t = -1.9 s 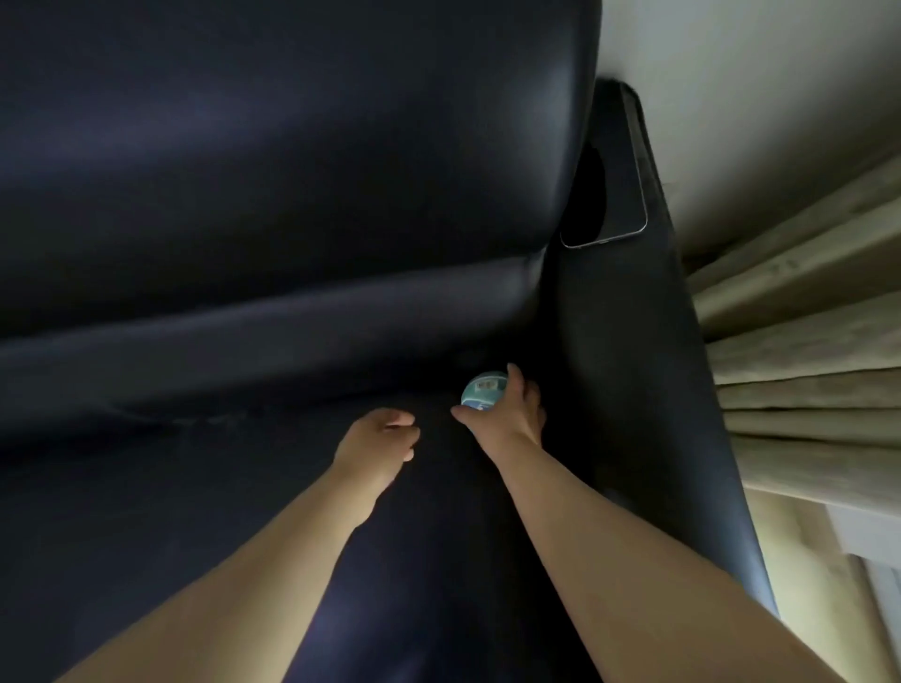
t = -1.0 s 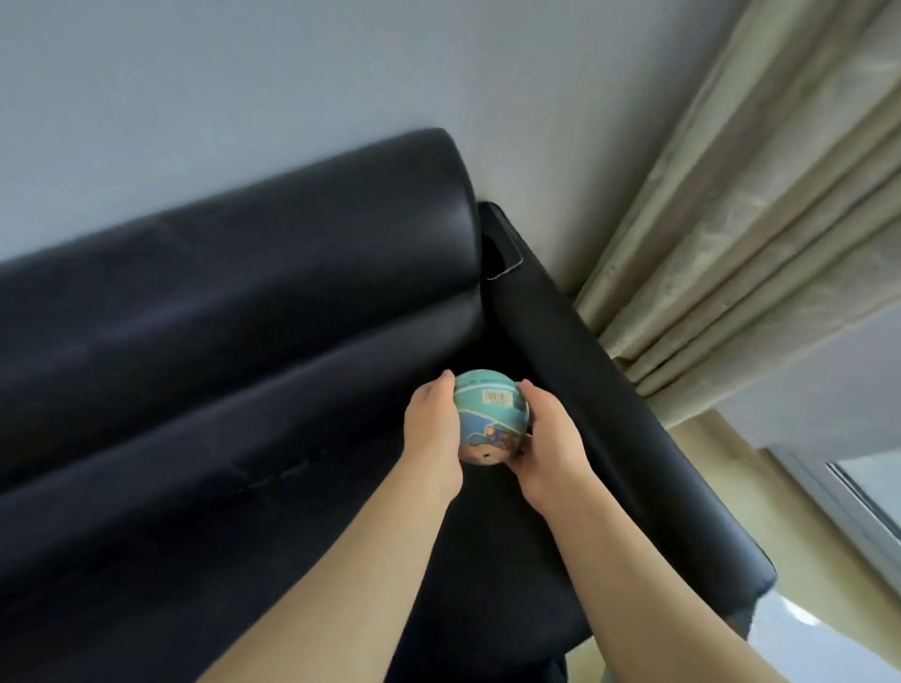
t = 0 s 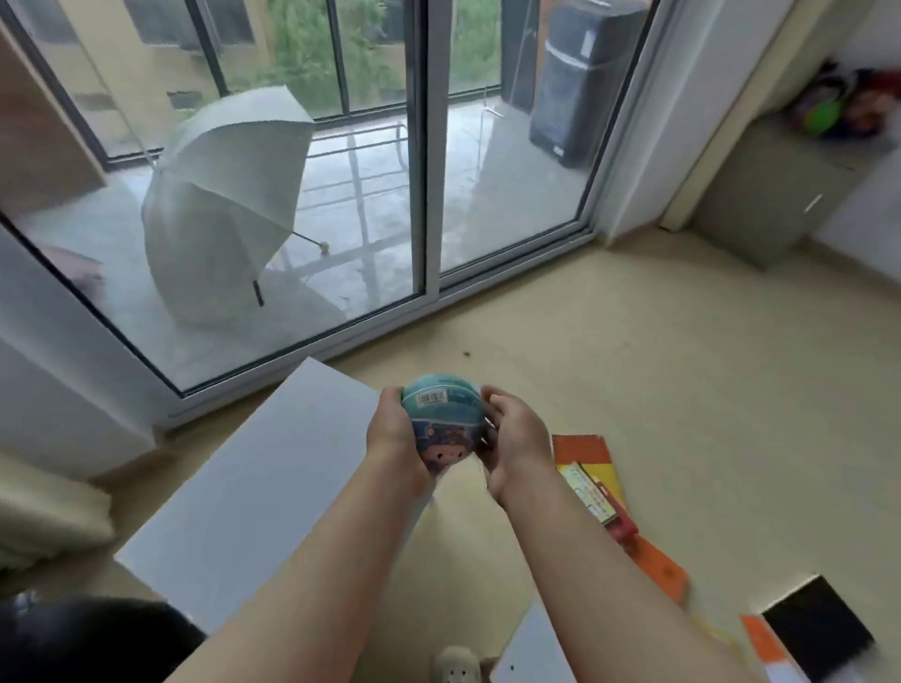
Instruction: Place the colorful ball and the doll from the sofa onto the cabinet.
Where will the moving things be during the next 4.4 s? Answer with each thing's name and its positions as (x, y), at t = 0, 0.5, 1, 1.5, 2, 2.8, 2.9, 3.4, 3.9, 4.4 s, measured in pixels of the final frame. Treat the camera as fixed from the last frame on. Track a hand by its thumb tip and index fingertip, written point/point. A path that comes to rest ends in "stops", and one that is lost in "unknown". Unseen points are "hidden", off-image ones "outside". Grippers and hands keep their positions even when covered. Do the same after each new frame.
teal cartoon-printed ball: (443, 421) (600, 300) (642, 197) (749, 146) (829, 87) (853, 53) (862, 50) (877, 69) (872, 96) (865, 94)
green and orange spiky ball: (822, 117) (822, 117) (822, 117) (822, 117) (822, 117) (822, 117) (822, 117) (822, 117) (833, 110) (835, 101)
left hand: (412, 392)/(448, 397) (564, 292)/(586, 314) (621, 208)/(637, 219) (722, 159)/(741, 167) (804, 100)/(815, 106) (844, 59)/(847, 71) (857, 59)/(858, 65) (861, 80)/(866, 82) (841, 110)/(843, 109) (832, 108)/(834, 100)
right hand: (485, 405)/(473, 391) (605, 324)/(600, 318) (650, 229)/(644, 225) (744, 175)/(742, 170) (827, 112)/(826, 103) (854, 70)/(853, 66) (861, 67)/(857, 67) (868, 80)/(871, 91) (855, 110)/(867, 122) (843, 113)/(858, 119)

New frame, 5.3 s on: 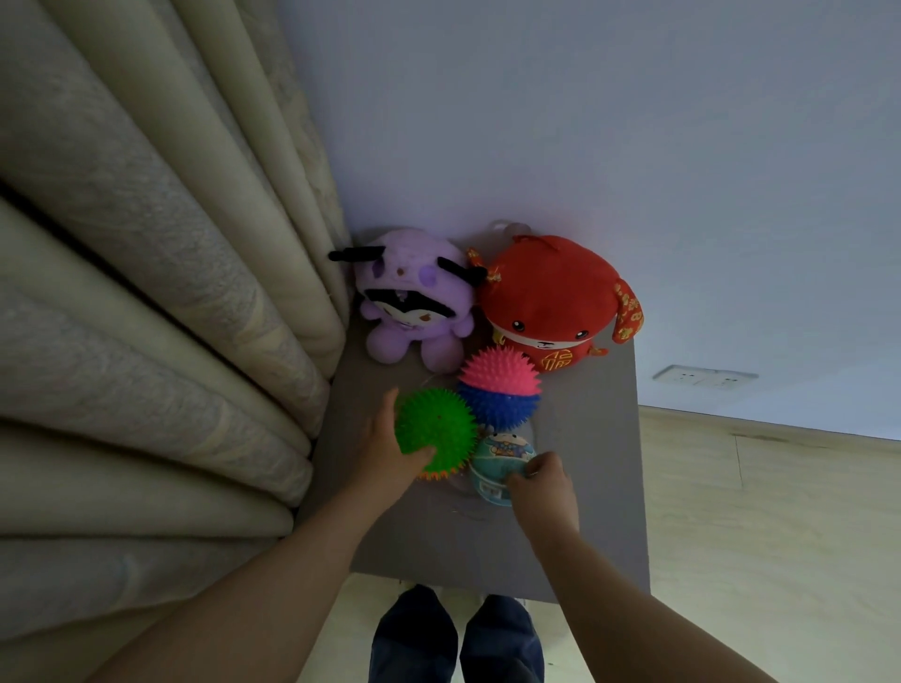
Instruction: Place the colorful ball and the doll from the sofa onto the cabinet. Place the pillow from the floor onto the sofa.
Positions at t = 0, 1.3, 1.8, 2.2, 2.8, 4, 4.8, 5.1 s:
teal cartoon-printed ball: (503, 466) outside hidden hidden hidden hidden hidden hidden
green and orange spiky ball: (434, 432) outside hidden hidden hidden hidden hidden hidden
left hand: (432, 449)/(396, 385) outside unknown
right hand: (516, 473)/(524, 470) outside unknown

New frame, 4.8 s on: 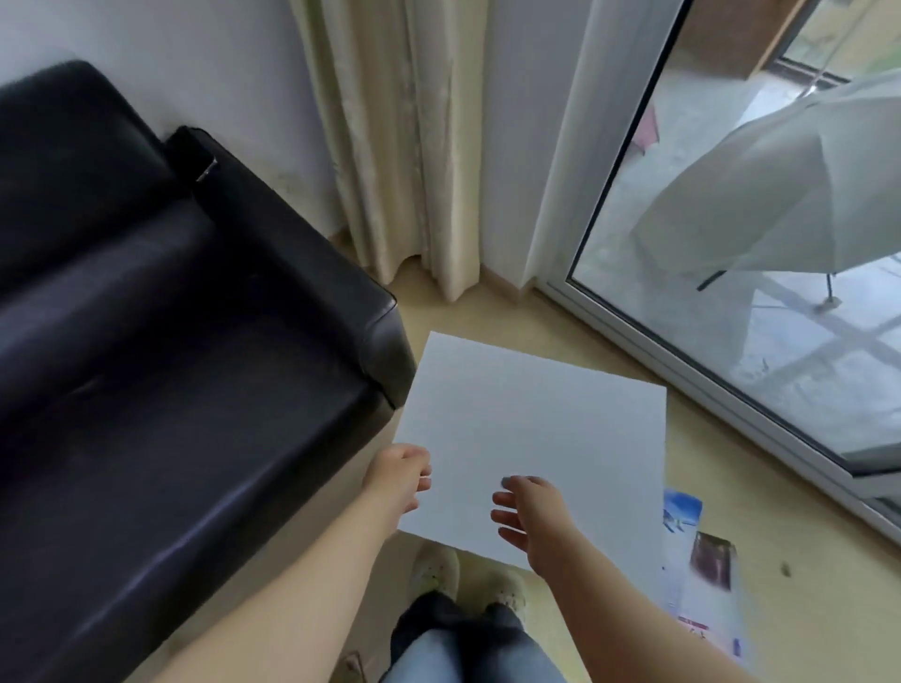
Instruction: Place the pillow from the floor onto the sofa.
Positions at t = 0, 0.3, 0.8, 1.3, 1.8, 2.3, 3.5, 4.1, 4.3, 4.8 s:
white open-front nightstand: (538, 451) (538, 451) (521, 456) (525, 434) (542, 356) (542, 350) (556, 300) (550, 297) (519, 308) (519, 308)
left hand: (420, 454)/(430, 459) (438, 523)/(443, 521) (427, 499)/(465, 519) (444, 481)/(467, 502) (493, 414)/(488, 418) (488, 401)/(524, 371) (510, 338)/(539, 314) (509, 366)/(532, 350) (518, 433)/(537, 426) (497, 680)/(499, 675)
right hand: (506, 488)/(498, 488) (542, 578)/(541, 573) (578, 540)/(552, 566) (575, 502)/(568, 528) (582, 424)/(579, 435) (564, 442)/(551, 393) (574, 360)/(564, 327) (546, 399)/(562, 383) (540, 470)/(548, 467) outside

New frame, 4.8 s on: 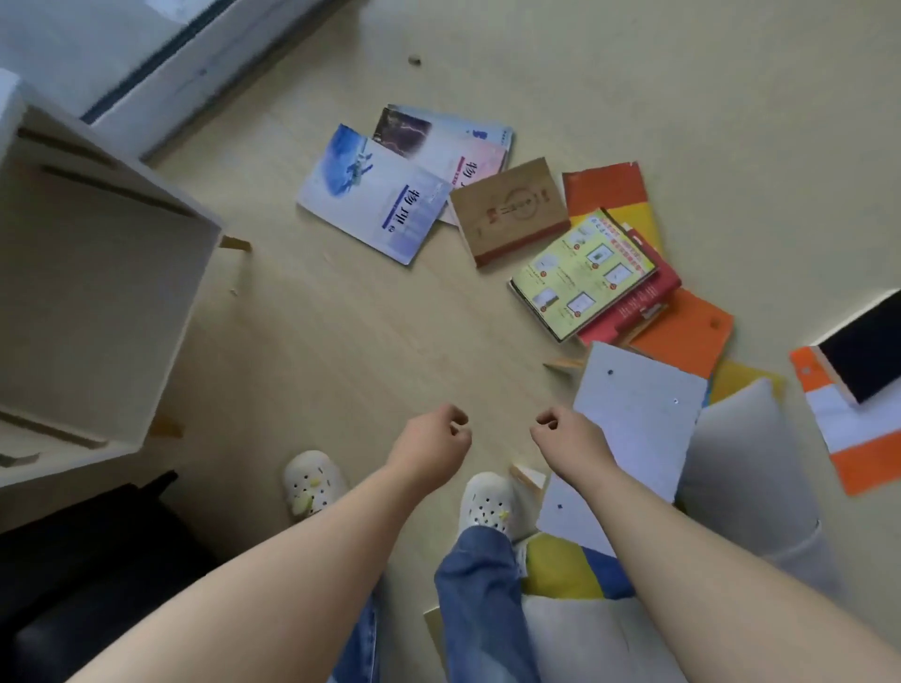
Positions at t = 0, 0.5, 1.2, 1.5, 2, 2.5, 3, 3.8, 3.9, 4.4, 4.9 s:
small white stool: (622, 444) (629, 455) (505, 417) (444, 401) (416, 394) (369, 393) stops
square light gray pillow: (598, 641) (598, 641) (598, 641) (598, 641) (598, 641) (598, 641) (598, 641) (598, 641) (598, 641) (598, 641) outside
left hand: (463, 421)/(465, 412) (587, 436)/(555, 400) (485, 376)/(480, 375) (409, 358)/(407, 360) (361, 359)/(367, 354) (425, 385)/(425, 377) (736, 514)/(749, 519) (792, 647)/(780, 644) (754, 642)/(744, 641) (554, 668)/(552, 620) (548, 674)/(538, 661)
right hand: (538, 424)/(536, 415) (675, 453)/(699, 445) (566, 409)/(558, 413) (488, 383)/(480, 392) (445, 375)/(443, 379) (506, 414)/(505, 411) (754, 599)/(753, 604) outside outside outside/(497, 673) (477, 677)/(480, 666)

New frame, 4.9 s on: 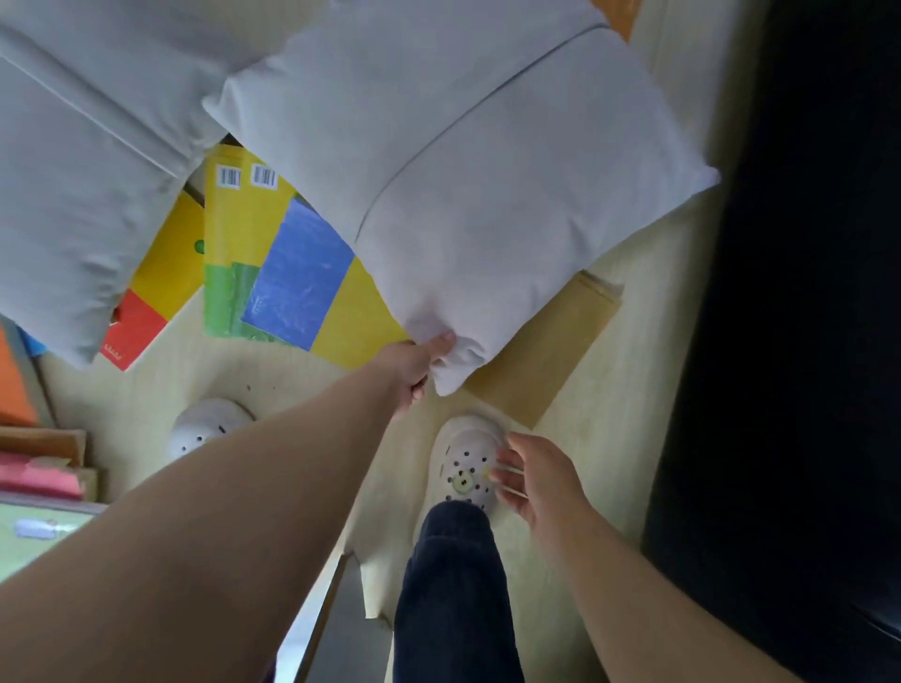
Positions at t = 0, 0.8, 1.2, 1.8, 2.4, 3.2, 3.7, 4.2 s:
square light gray pillow: (465, 148) (446, 385) hidden hidden hidden hidden hidden outside

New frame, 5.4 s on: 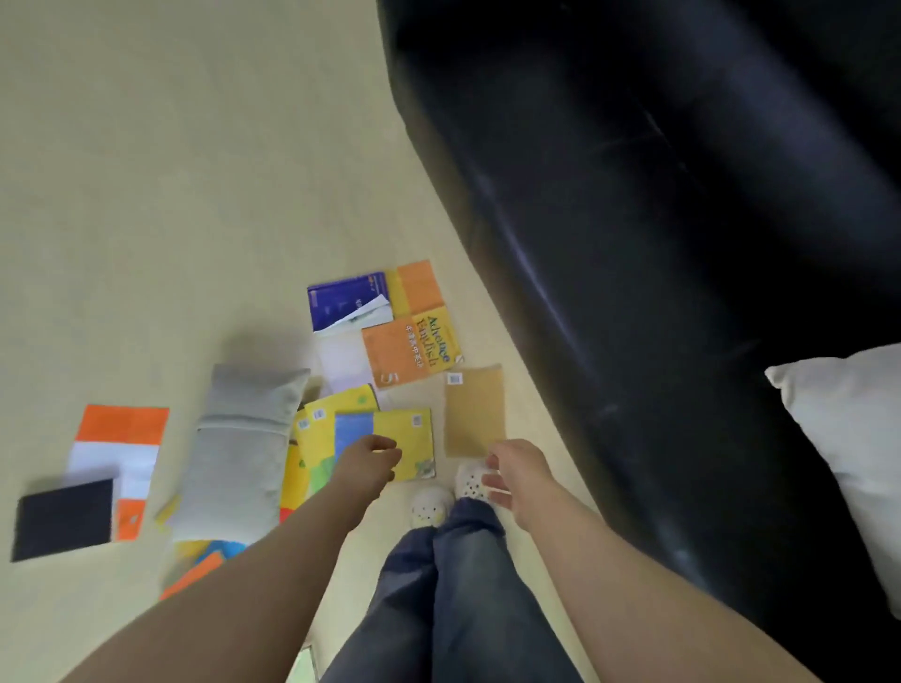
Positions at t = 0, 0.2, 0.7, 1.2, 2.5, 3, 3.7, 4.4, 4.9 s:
rectangular gray pillow: (237, 451) (237, 451) (237, 451) (237, 451) (278, 320) (591, 172) (824, 166) (829, 191) (836, 229)
left hand: (398, 450)/(398, 445) (353, 460)/(355, 455) (268, 514)/(272, 511) (244, 518)/(254, 551) (247, 304)/(252, 301) (638, 75)/(599, 89) outside/(887, 55) (870, 59)/(883, 44) (824, 74)/(835, 88)
right hand: (493, 452)/(486, 452) (437, 446)/(431, 446) (329, 495)/(321, 495) (291, 526)/(284, 528) (336, 376)/(339, 377) (699, 238)/(694, 238) (870, 204)/(898, 209) (892, 224)/outside outside

